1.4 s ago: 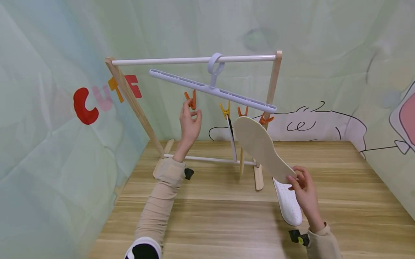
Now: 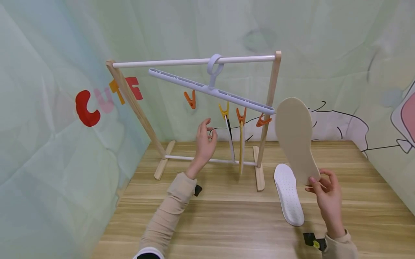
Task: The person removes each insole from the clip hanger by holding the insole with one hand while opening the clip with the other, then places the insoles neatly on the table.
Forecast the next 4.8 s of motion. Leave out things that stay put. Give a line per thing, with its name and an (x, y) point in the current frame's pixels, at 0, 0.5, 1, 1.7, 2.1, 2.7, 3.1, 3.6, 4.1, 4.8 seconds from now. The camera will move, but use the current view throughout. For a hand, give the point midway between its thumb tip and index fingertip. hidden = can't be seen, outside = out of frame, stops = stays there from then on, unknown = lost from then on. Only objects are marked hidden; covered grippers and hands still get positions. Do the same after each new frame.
beige insole: (297, 141) (299, 141) (301, 147) (298, 161) (296, 166) (295, 174) (294, 178) (292, 180) (292, 182) (290, 186)
right hand: (305, 176) (307, 178) (307, 179) (302, 182) (301, 182) (299, 182) (297, 183) (294, 188) (295, 192) (292, 195)

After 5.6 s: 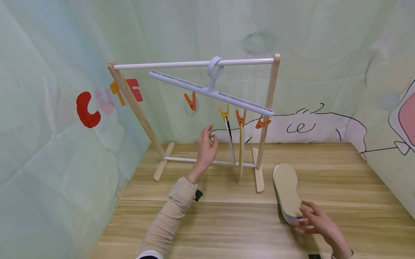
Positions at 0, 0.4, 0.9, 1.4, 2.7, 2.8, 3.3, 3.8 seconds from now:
left hand: (207, 130) (207, 131) (206, 131) (207, 131) (211, 124) (212, 124) (214, 121) (215, 118)
right hand: (291, 204) (291, 208) (292, 209) (291, 205) (271, 185) (268, 184) (261, 180) (248, 178)

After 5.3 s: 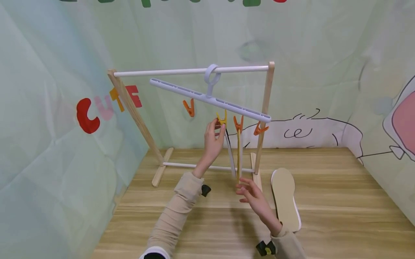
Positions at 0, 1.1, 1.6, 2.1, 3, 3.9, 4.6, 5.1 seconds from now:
black and white insole: (230, 150) (230, 150) (231, 157) (230, 159) (231, 158) (232, 159) stops
right hand: (232, 183) (229, 179) (229, 181) (228, 181) (227, 187) (229, 189) (230, 191) (233, 191)

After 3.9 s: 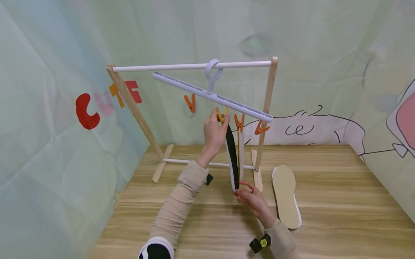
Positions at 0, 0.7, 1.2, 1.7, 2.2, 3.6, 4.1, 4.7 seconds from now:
black and white insole: (233, 158) (233, 159) (234, 160) (235, 160) (237, 161) (245, 163) (249, 166) (262, 166)
right hand: (229, 186) (230, 188) (233, 188) (234, 188) (238, 190) (260, 184) (266, 184) (278, 185)

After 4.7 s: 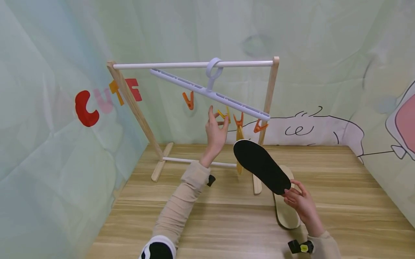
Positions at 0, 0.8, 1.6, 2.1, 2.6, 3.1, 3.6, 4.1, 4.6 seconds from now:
black and white insole: (262, 166) (272, 167) (288, 172) (296, 170) (300, 171) (300, 171) (300, 173) (306, 176) (301, 178)
right hand: (277, 185) (290, 185) (309, 188) (315, 187) (315, 187) (312, 187) (313, 188) (316, 188) (306, 187)

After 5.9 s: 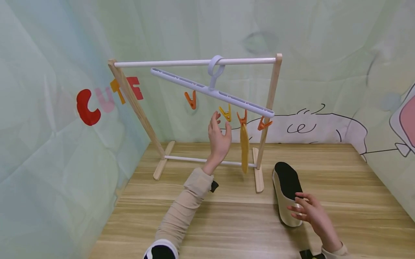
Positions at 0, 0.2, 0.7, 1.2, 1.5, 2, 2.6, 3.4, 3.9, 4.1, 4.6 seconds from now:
black and white insole: (289, 181) (287, 184) (287, 187) (288, 190) stops
left hand: (215, 117) (215, 117) (216, 117) (215, 117) (215, 117) (217, 118) (223, 120) (233, 115) (237, 117) stops
right hand: (286, 195) (284, 200) (285, 205) (285, 209) (285, 210) (284, 211) (278, 201) (260, 186) (252, 178) (249, 174) (246, 167)

